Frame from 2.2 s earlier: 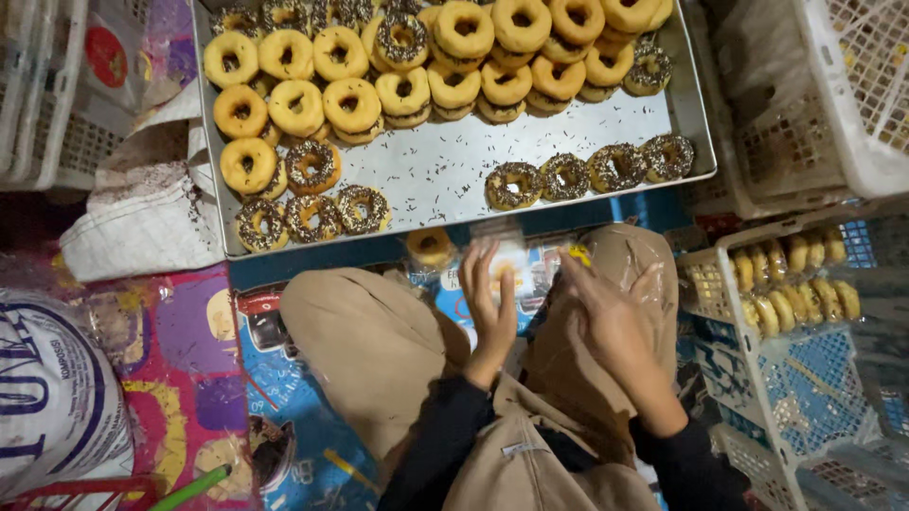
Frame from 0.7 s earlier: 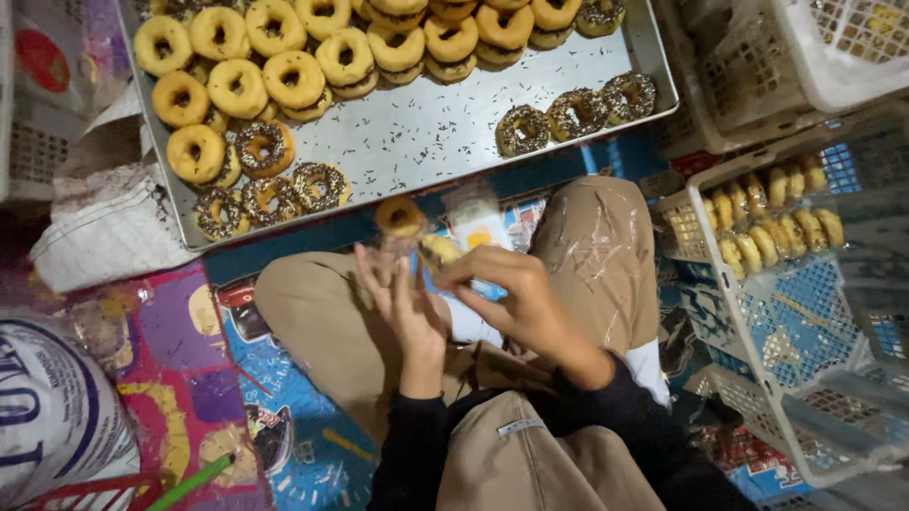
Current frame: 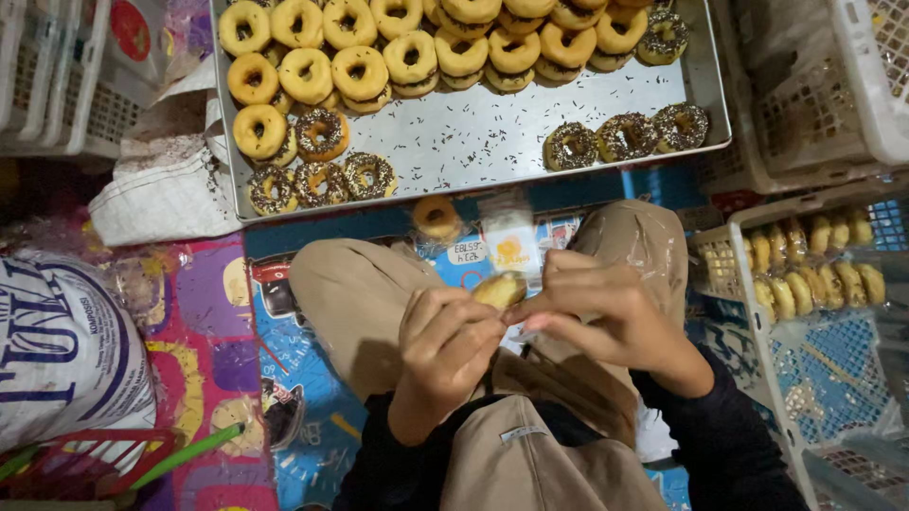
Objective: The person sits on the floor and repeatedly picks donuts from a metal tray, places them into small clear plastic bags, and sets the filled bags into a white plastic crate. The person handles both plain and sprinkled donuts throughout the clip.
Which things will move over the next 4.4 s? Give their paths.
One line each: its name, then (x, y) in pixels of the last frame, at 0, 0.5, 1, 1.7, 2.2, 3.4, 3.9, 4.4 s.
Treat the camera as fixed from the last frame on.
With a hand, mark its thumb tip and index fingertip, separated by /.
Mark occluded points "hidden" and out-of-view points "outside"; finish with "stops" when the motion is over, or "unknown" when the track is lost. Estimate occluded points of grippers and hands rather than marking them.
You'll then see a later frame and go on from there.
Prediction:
chocolate sprinkled donut: (497, 292) (508, 302) (477, 288) (421, 302) (393, 282) (600, 363) (876, 346) (767, 329)
clear plastic bag with yellow logo: (498, 295) (513, 305) (476, 291) (422, 304) (395, 288) (601, 363) (891, 344) (774, 327)
stack of bagged donuts: (436, 217) (436, 217) (436, 217) (436, 217) (436, 217) (608, 324) outside (821, 310)
left hand: (507, 322)/(498, 321) (491, 327)/(490, 320) (468, 318)/(467, 307) (379, 271)/(383, 273) (371, 288)/(369, 298) (603, 322)/(591, 267) (655, 186)/(640, 162) (631, 361)/(629, 357)
right hand: (534, 330)/(520, 313) (541, 327)/(542, 328) (504, 329)/(489, 311) (572, 255)/(575, 242) (419, 279)/(418, 293) (580, 380)/(597, 302) (862, 343)/outside (804, 321)/(833, 295)

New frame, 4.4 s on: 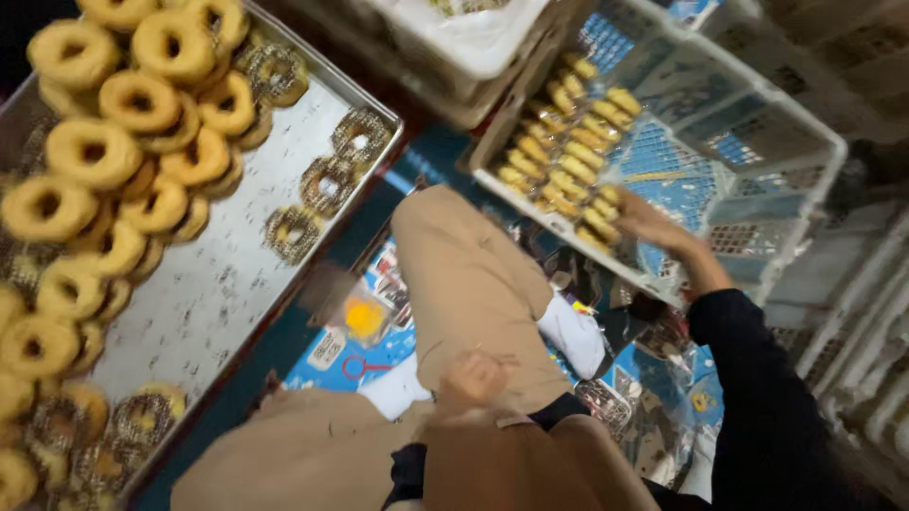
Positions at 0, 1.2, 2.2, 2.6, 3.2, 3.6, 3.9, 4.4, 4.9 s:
stack of bagged donuts: (605, 212) (609, 248) stops
chocolate sprinkled donut: (146, 417) (146, 417) (120, 429) outside outside outside outside outside (212, 501)
clear plastic bag with yellow logo: hidden (311, 419) outside outside outside outside outside outside (220, 504)
left hand: (505, 367)/(502, 363) outside outside outside outside outside outside outside outside
right hand: (606, 222)/(614, 179) (334, 410)/(324, 408) (117, 465)/(117, 416) outside outside outside outside (325, 462)/(306, 451) (258, 462)/(273, 469)

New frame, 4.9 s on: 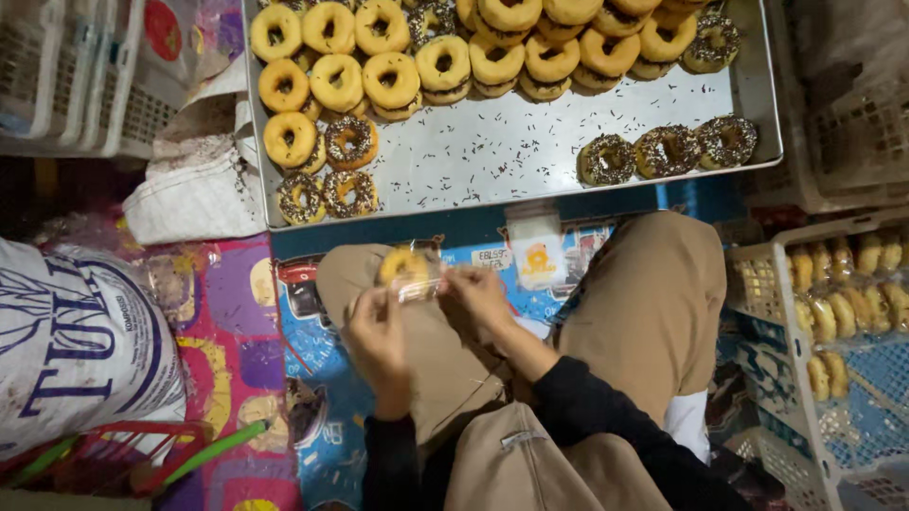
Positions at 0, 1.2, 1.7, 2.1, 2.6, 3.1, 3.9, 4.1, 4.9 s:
chocolate sprinkled donut: (405, 268) (472, 246) (472, 246) (472, 246) (472, 246) (472, 246) (472, 246) (472, 246) hidden
clear plastic bag with yellow logo: (409, 275) (472, 246) (472, 246) (472, 246) (472, 246) (472, 246) (472, 246) (472, 246) hidden
chocolate sprinkled donut: (606, 160) (606, 160) (513, 185) (463, 249) (505, 336) (529, 306) (451, 339) (447, 307) (473, 232)
clear plastic bag with yellow logo: hidden (473, 266) (429, 264) (445, 248) (506, 340) (528, 309) (452, 341) (449, 308) (472, 238)
left hand: (392, 288)/(391, 303) (438, 243)/(450, 238) (387, 250)/(410, 230) (425, 249)/(411, 207) (467, 285)/(480, 275) (511, 330)/(509, 321) (425, 309)/(425, 309) (427, 267)/(422, 269) (464, 240)/(455, 233)
right hand: (441, 273)/(442, 288) (567, 213)/(601, 186) (532, 218)/(549, 185) (482, 276)/(484, 245) (509, 319)/(497, 306) (524, 350)/(526, 341) (597, 249)/(604, 225) (470, 292)/(467, 275) (532, 243)/(531, 235)

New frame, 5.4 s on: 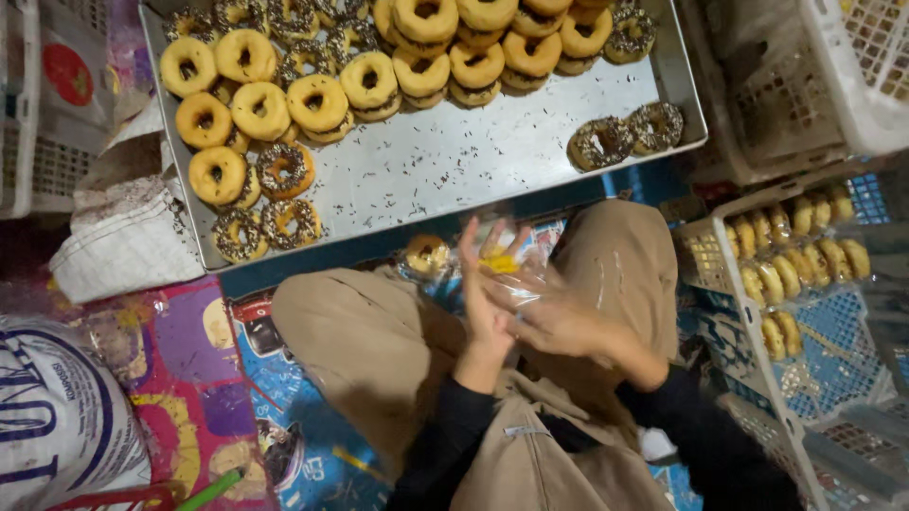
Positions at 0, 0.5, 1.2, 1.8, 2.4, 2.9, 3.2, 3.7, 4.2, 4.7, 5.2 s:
chocolate sprinkled donut: (601, 143) (601, 143) (471, 297) (476, 313) (482, 331) (391, 287) (394, 328) (420, 250) (425, 255) stops
clear plastic bag with yellow logo: (508, 275) (412, 275) (412, 271) (441, 293) (483, 325) (391, 285) (398, 333) (423, 253) stops
chocolate sprinkled donut: (655, 126) (655, 126) (655, 126) (655, 126) (655, 126) (655, 126) (655, 126) (655, 126) (655, 126) (657, 121) (469, 291)
clear plastic bag with yellow logo: hidden hidden hidden hidden hidden hidden hidden (493, 243) (587, 220) (408, 284) (409, 281)
left hand: (473, 260)/(477, 245) (383, 269)/(391, 265) (372, 272)/(383, 253) (419, 320)/(428, 295) (453, 364)/(456, 364) (365, 297)/(358, 299) (375, 329)/(369, 337) (415, 249)/(398, 238) (566, 280)/(531, 239) (381, 277)/(390, 275) (377, 275)/(388, 263)
right hand: (511, 325)/(493, 276) (614, 139)/(587, 114) (488, 309)/(479, 264) (478, 342)/(463, 333) (501, 312)/(491, 294) (410, 288)/(416, 284) (442, 307)/(443, 336) (482, 240)/(483, 233) (546, 274)/(551, 226) (693, 107)/(647, 83) (485, 323)/(483, 275)

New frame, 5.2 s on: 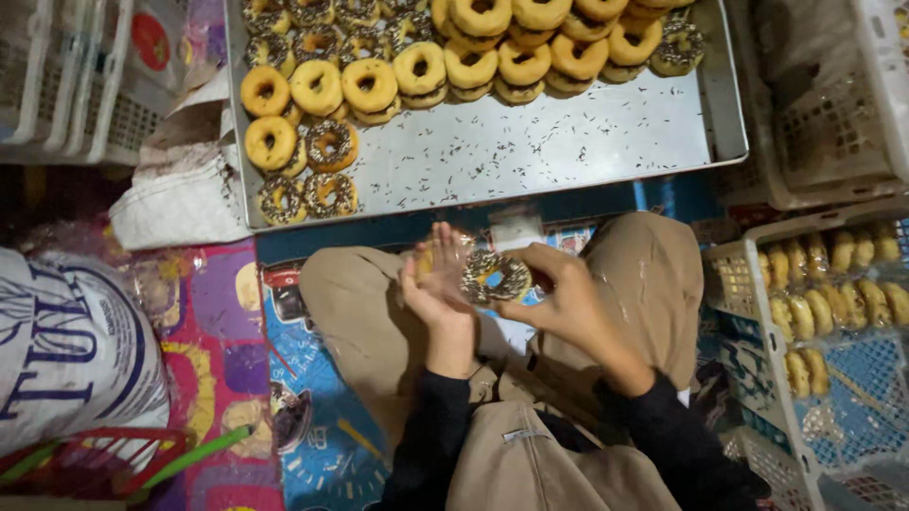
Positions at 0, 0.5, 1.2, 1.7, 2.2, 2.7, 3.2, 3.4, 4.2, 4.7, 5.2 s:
chocolate sprinkled donut: (494, 278) (462, 264) (516, 307) (451, 321) (402, 285) (453, 253) (452, 247) (442, 247) stops
clear plastic bag with yellow logo: (439, 265) (455, 264) (517, 310) (456, 323) (404, 291) (452, 257) (453, 249) (441, 249) stops
chocolate sprinkled donut: (330, 196) (330, 196) (330, 196) (330, 196) (330, 196) (330, 196) (330, 196) (330, 196) (328, 201) (398, 283) (377, 269)
clear plastic bag with yellow logo: hidden hidden hidden hidden hidden (515, 266) (518, 257) (510, 263) (310, 310) (372, 283) (365, 270)
left hand: (409, 257)/(422, 247) (452, 277)/(417, 243) (498, 324)/(488, 319) (421, 321)/(427, 327) (379, 288)/(374, 295) (440, 252)/(424, 243) (441, 244)/(426, 234) (496, 258)/(471, 229) (265, 313)/(280, 298) (336, 281)/(339, 260) (375, 274)/(360, 235)
right hand: (506, 310)/(510, 265) (485, 291)/(485, 277) (525, 347)/(508, 323) (625, 213)/(633, 206) (432, 293)/(431, 303) (513, 242)/(512, 224) (510, 242)/(509, 234) (522, 279)/(517, 273) (356, 202)/(329, 172) (426, 305)/(419, 267) (425, 314)/(414, 275)

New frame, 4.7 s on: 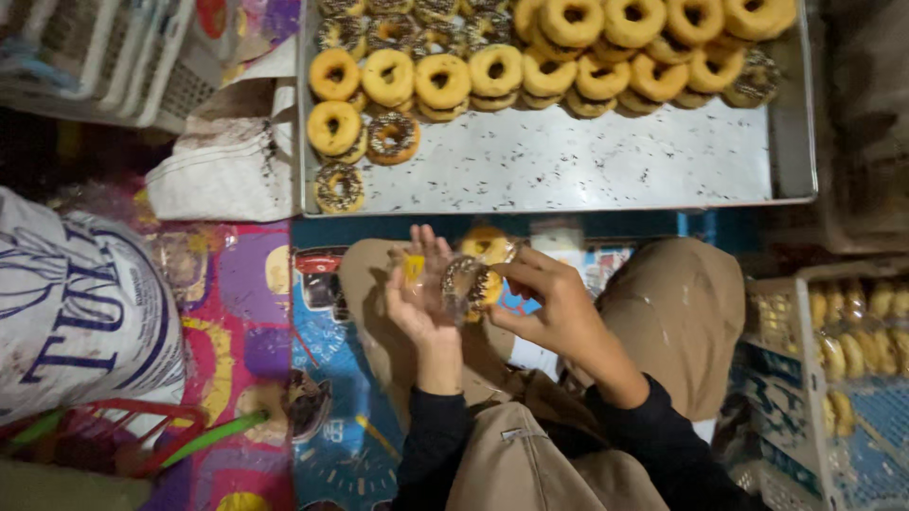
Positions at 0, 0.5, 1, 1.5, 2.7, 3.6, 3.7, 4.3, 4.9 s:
chocolate sprinkled donut: (472, 285) (462, 271) (608, 382) (528, 373) (510, 251) outside outside outside outside
clear plastic bag with yellow logo: (429, 277) (448, 269) (605, 382) (527, 377) (506, 255) outside outside outside outside
left hand: (393, 270)/(399, 249) (453, 274)/(437, 229) (567, 349)/(557, 347) (502, 347)/(502, 343) (494, 243)/(488, 241) (847, 431)/(840, 310) (826, 383)/(791, 275) (681, 312)/(666, 278) (612, 313)/(609, 290)
right hand: (499, 312)/(497, 272) (511, 325)/(508, 284) (638, 350)/(614, 329) (734, 249)/(733, 214) (508, 250)/(540, 248) outside outside outside (891, 394)/outside

